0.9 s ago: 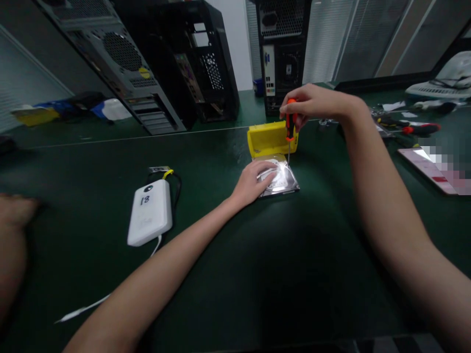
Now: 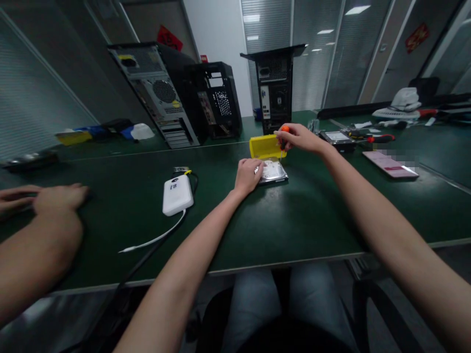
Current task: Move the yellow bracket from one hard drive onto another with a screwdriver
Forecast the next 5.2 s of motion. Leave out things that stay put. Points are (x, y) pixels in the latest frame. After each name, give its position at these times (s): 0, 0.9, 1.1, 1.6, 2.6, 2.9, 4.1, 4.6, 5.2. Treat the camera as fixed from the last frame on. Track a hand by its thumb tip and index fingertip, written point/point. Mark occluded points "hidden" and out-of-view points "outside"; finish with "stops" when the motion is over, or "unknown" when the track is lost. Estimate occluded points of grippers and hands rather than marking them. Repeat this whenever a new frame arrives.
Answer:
orange and black screwdriver: (283, 142) (294, 164) (295, 161) (297, 139) (290, 139) (289, 142) (291, 143) (292, 139) (285, 143)
left hand: (264, 165)/(267, 168) (262, 173)/(259, 164) (266, 175)/(260, 165) (272, 184)/(259, 165) stops
right hand: (276, 135)/(280, 139) (293, 167)/(289, 164) (292, 165)/(288, 158) (290, 142)/(294, 133) (287, 134)/(292, 124) (286, 136)/(291, 126) (293, 134)/(294, 120) (292, 132)/(291, 126) (282, 136)/(282, 128)

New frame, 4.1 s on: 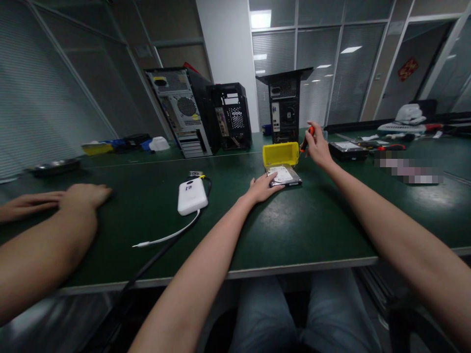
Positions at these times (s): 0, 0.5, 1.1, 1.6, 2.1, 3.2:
right hand: (307, 135)/(307, 123) (307, 133)/(305, 128) (297, 137)/(297, 130) (308, 131)/(302, 123) (294, 133)/(294, 132) (299, 147)/(299, 151)

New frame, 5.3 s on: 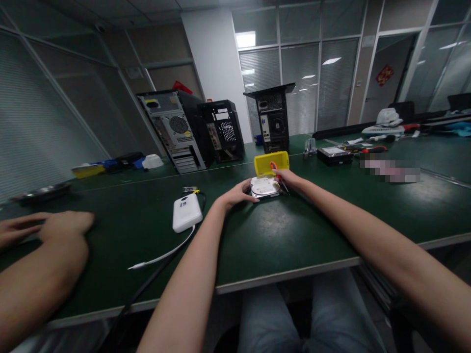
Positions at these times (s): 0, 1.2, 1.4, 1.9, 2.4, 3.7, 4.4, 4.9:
orange and black screwdriver: hidden (264, 184) (259, 182) (252, 178) (246, 176) (321, 175) stops
dark hard drive with white label: (266, 187) (250, 191) (248, 191) (241, 187) (239, 185) (235, 182) stops
silver hard drive with white label: (334, 152) (334, 152) (334, 152) (334, 152) (334, 152) (331, 153) (334, 149) (298, 166)
left hand: (258, 202)/(258, 178) (249, 207)/(234, 181) (248, 207)/(231, 181) (243, 199)/(227, 182) (240, 195)/(224, 184) (265, 193)/(271, 189) (262, 192)/(262, 183) (262, 192)/(262, 182)

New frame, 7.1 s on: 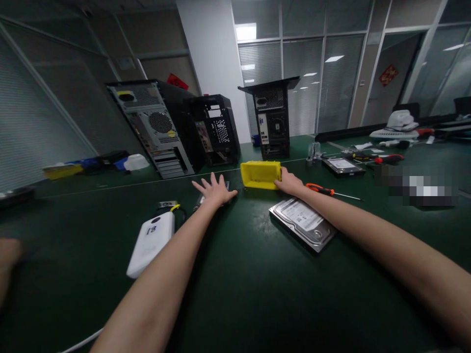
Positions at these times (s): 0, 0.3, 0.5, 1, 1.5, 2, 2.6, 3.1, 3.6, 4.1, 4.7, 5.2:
yellow plastic bracket: (261, 176) (265, 173) (269, 171) (274, 174) (273, 175) (274, 175) (272, 175) stops
left hand: (237, 190)/(223, 177) (242, 184)/(242, 177) (243, 184)/(247, 179) (247, 189)/(252, 188) (253, 191)/(253, 186) (253, 192)/(256, 191) (252, 196)/(254, 193) (252, 198)/(257, 192) (250, 200)/(255, 198) (251, 198)/(253, 198) (253, 199)/(256, 198) (255, 200)/(258, 198)
right hand: (276, 181)/(280, 171) (284, 176)/(286, 176) (287, 176)/(289, 176) (294, 176)/(296, 175) (293, 176)/(295, 176) (293, 177)/(295, 176) (292, 178)/(294, 177) (292, 178)/(294, 177) (291, 177)/(293, 176) (387, 189)/(400, 184) (430, 193)/(437, 181) (425, 198)/(445, 180)

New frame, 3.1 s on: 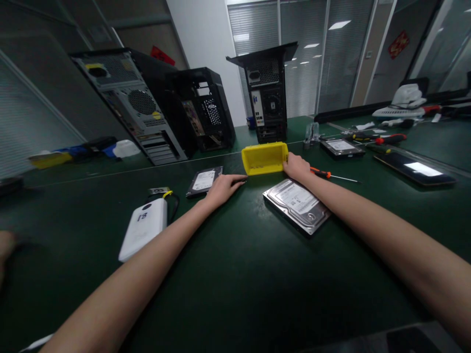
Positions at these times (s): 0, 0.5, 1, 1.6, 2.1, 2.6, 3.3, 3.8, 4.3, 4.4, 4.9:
left hand: (244, 183)/(249, 177) (241, 185)/(247, 183) (243, 183)/(246, 183) (244, 184)/(248, 183) (247, 185)/(250, 183) (253, 180)/(258, 177) (259, 169)/(260, 158) (269, 167)/(273, 164) (262, 168)/(268, 163) (259, 166)/(265, 162) (260, 165)/(265, 160)
right hand: (285, 162)/(288, 161) (284, 161)/(287, 160) (382, 172)/(396, 166) (425, 175)/(433, 163) (420, 180)/(441, 161) (396, 191)/(391, 169) (320, 185)/(317, 172) (321, 185)/(317, 172) (320, 185)/(318, 167) stops

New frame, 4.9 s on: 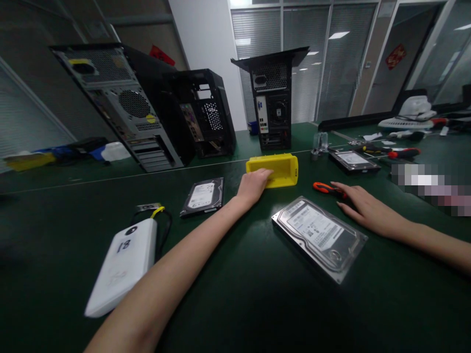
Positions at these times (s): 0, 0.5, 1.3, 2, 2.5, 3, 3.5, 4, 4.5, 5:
silver hard drive with white label: (319, 235) (319, 235) (300, 233) (298, 227) (300, 233) (310, 234) (306, 234) stops
left hand: (268, 178)/(274, 173) (279, 191)/(283, 187) (305, 293)/(268, 201) (302, 280)/(271, 203) (318, 283)/(278, 201) (320, 276)/(279, 198) (318, 281)/(280, 204) (315, 285)/(278, 205) unknown
right hand: (339, 207)/(333, 184) (341, 216)/(326, 195) (316, 274)/(308, 219) (320, 267)/(311, 219) (331, 270)/(318, 227) (357, 270)/(334, 223) (340, 263)/(319, 216) (338, 263)/(317, 217) (309, 189)/(306, 179) (299, 175)/(300, 171)

